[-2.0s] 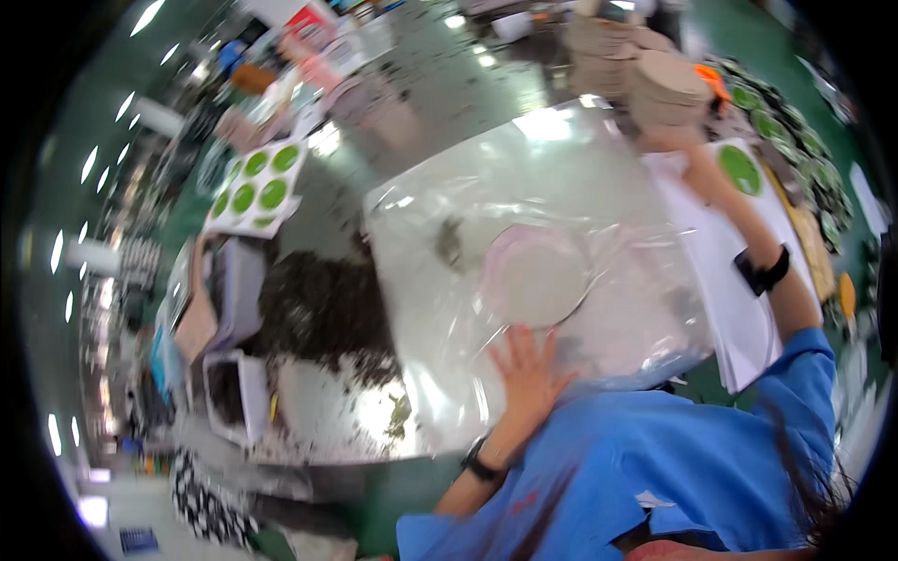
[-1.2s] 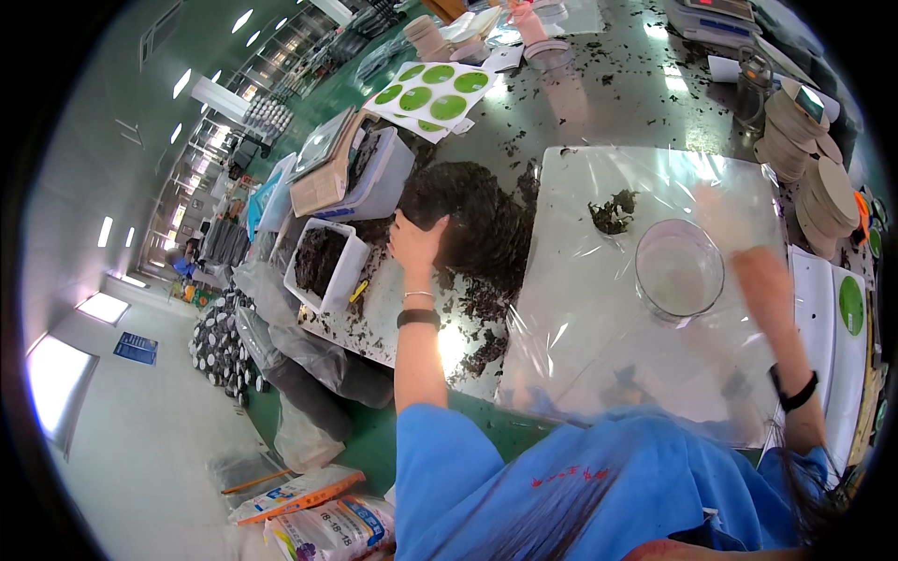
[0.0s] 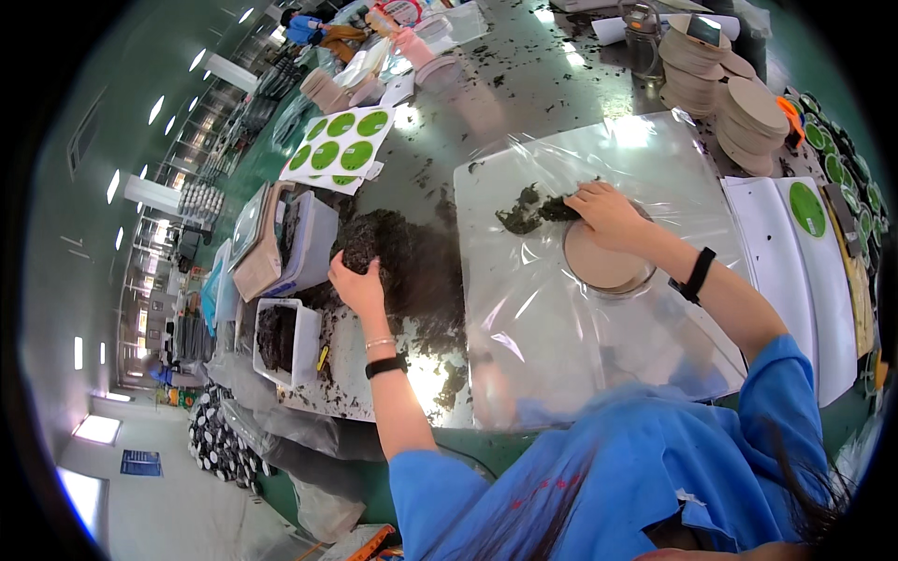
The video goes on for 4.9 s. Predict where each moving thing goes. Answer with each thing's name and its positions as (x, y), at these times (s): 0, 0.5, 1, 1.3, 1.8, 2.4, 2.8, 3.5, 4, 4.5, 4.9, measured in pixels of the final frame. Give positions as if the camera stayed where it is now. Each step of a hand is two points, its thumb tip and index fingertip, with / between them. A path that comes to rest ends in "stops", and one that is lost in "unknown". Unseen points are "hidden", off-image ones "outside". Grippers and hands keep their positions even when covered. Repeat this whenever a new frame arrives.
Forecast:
dried seaweed piece: (564, 208) (609, 215) (604, 228) (618, 228) (626, 239) hidden hidden hidden hidden hidden hidden
dried seaweed piece: (361, 245) (602, 272) (607, 271) (616, 275) (622, 289) hidden hidden hidden hidden hidden hidden
round dried seaweed cake: hidden (375, 262) (375, 262) (375, 262) (373, 265) (567, 227) (633, 262) (630, 263) (630, 263) (625, 266) (619, 265)
elongated dried seaweed strip: hidden hidden hidden hidden hidden hidden hidden (692, 161) (581, 182) (476, 211) (476, 211)
left hand: (373, 258)/(340, 254) (602, 296)/(601, 274) (600, 286)/(599, 262) (574, 256)/(578, 231) (386, 271)/(370, 252) (539, 259)/(536, 239) (607, 269)/(581, 246) (648, 305)/(641, 234) (650, 304)/(655, 231) unknown
right hand: (588, 217)/(568, 202) (626, 206)/(618, 184) (624, 280)/(621, 248) (638, 286)/(634, 248) (648, 303)/(643, 258) (658, 228)/(654, 193) (636, 293)/(638, 269) (718, 168)/(719, 156) (679, 270)/(654, 238) (669, 301)/(668, 291) (661, 302)/(647, 295)

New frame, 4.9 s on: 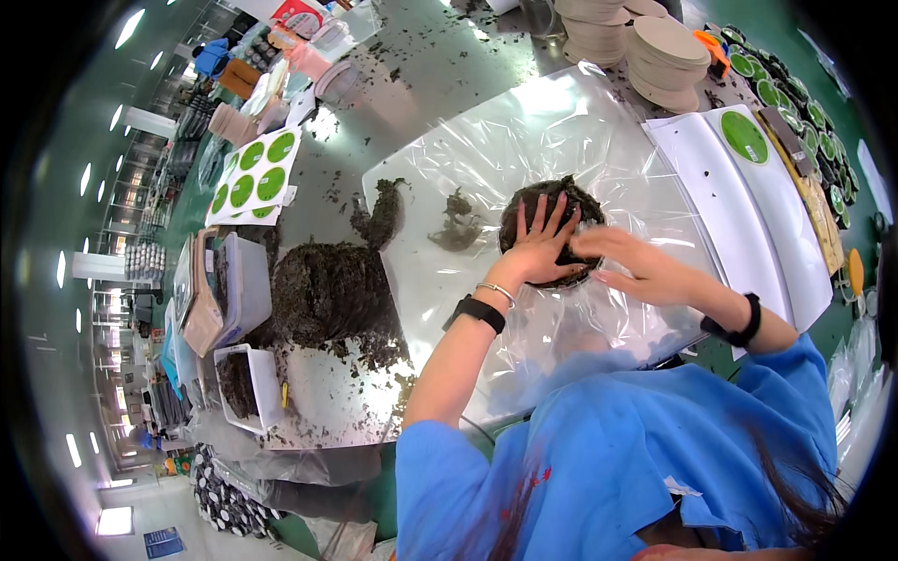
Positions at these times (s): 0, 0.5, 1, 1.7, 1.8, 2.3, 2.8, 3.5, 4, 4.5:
clear plastic wrapping sheet: (542, 236) (542, 236) (544, 241) (531, 203) (539, 201) (565, 196) (563, 221) (563, 237) (561, 242) (556, 245)
left hand: (576, 271)/(577, 213) (476, 245)/(467, 213) (536, 279)/(550, 251) (532, 236)/(469, 214) (548, 235)/(498, 209) (568, 243)/(560, 194) (545, 211)/(534, 189) (559, 234)/(547, 220) (566, 241)/(570, 229) (561, 244)/(568, 232)
right hand: (599, 269)/(583, 263) (627, 377)/(607, 352) (580, 302)/(578, 248) (552, 258)/(569, 264) (554, 257)/(569, 264) (598, 218)/(606, 171) (567, 255)/(571, 234) (560, 246)/(560, 236) (591, 223)/(581, 194) (730, 153)/(734, 136)

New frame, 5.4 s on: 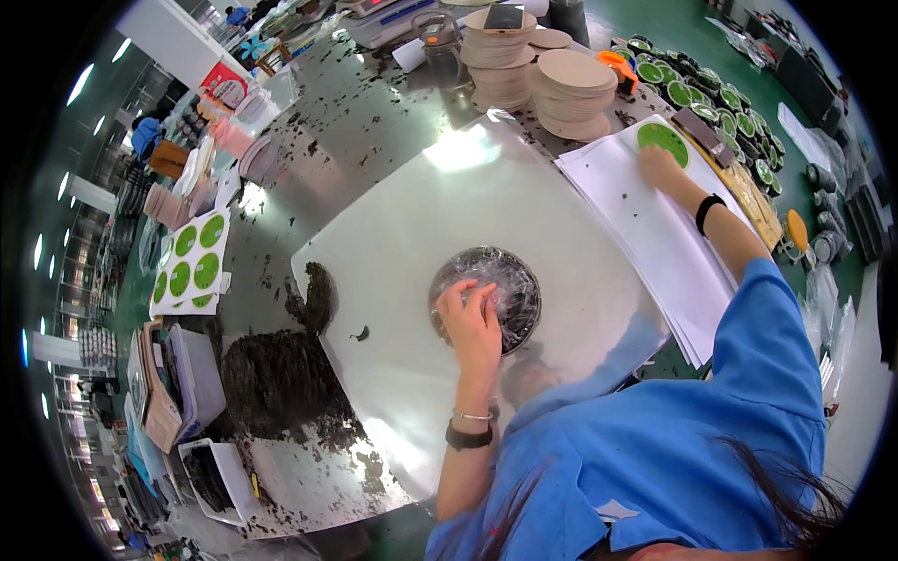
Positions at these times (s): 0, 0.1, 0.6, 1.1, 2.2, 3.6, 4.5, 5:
clear round plastic mold: (485, 302) (485, 302) (485, 302) (485, 302) (491, 303) (524, 343) (442, 331) (442, 331)
clear plastic wrapping sheet: hidden hidden hidden hidden hidden hidden (485, 308) (460, 305)
round green label sticker: (662, 144) (667, 141) (524, 216) (473, 298) (491, 304) hidden hidden hidden
left hand: (490, 299)/(494, 288) (494, 298)/(496, 286) (489, 298)/(475, 280) (493, 291)/(463, 274) (425, 301)/(444, 284) (522, 399)/(507, 397) (557, 389)/(552, 352) (525, 373)/(485, 335)
right hand: (648, 165)/(650, 161) (654, 158)/(655, 154) (574, 275)/(539, 261) (487, 289)/(463, 253) (508, 273)/(510, 239) (606, 373)/(571, 341) (538, 303)/(530, 297) (566, 139)/(560, 122)

